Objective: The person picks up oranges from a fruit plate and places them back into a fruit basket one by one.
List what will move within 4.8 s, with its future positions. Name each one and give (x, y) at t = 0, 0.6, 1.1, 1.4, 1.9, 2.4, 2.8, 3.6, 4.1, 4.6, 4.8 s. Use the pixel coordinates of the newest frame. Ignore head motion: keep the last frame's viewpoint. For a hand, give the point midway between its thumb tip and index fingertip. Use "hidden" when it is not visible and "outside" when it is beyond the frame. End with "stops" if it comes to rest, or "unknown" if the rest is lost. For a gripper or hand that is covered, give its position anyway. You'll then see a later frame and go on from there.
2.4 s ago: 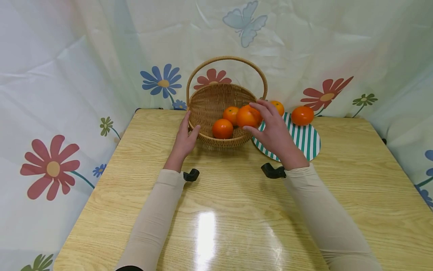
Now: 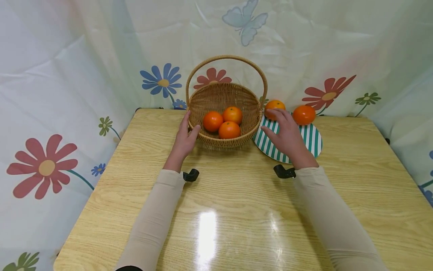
right hand: (274, 120) (278, 118) (284, 117) (287, 116) (291, 113) (296, 111) (300, 110) (306, 108) (307, 108) (308, 111) (309, 111)

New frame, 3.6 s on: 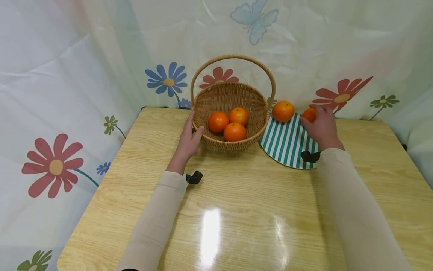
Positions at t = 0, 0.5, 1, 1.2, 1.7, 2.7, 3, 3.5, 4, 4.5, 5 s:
orange: (313, 116) (313, 116) (313, 116) (313, 118) (313, 120) (304, 113) (300, 110) (297, 108) (294, 104) (290, 105) (283, 106)
right hand: (317, 110) (317, 110) (319, 113) (319, 113) (320, 115) (312, 109) (309, 105) (307, 104) (304, 101) (299, 103) (292, 105)

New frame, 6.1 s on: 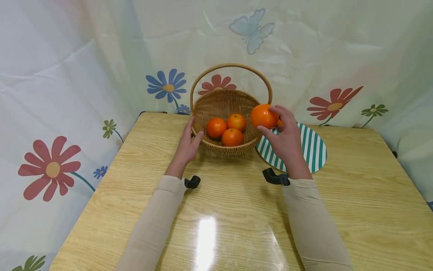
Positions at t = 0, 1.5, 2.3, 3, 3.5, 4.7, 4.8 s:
orange: (265, 117) (249, 127) stops
right hand: (273, 118) (272, 123) (279, 121) (285, 116) (288, 114) (286, 111) (286, 111)

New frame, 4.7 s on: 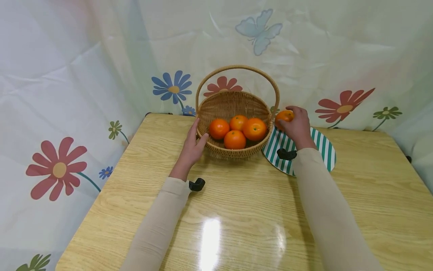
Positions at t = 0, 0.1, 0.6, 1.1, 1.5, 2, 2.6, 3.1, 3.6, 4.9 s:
orange: (286, 120) (285, 120) (285, 120) (284, 119) (284, 121) (285, 122) (287, 124) (289, 124) (289, 124) (265, 121)
right hand: (293, 113) (293, 113) (292, 113) (291, 116) (292, 118) (292, 119) (294, 121) (296, 120) (297, 119) (272, 118)

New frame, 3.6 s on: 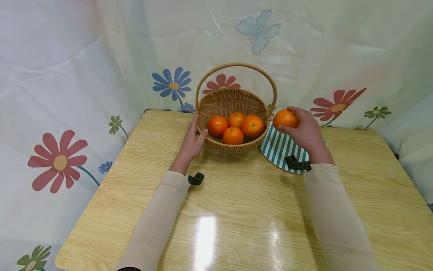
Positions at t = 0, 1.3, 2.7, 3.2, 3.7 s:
orange: (286, 121) (263, 118) (224, 134) (215, 131) (215, 131)
right hand: (293, 117) (269, 115) (235, 124) (238, 126) (251, 125)

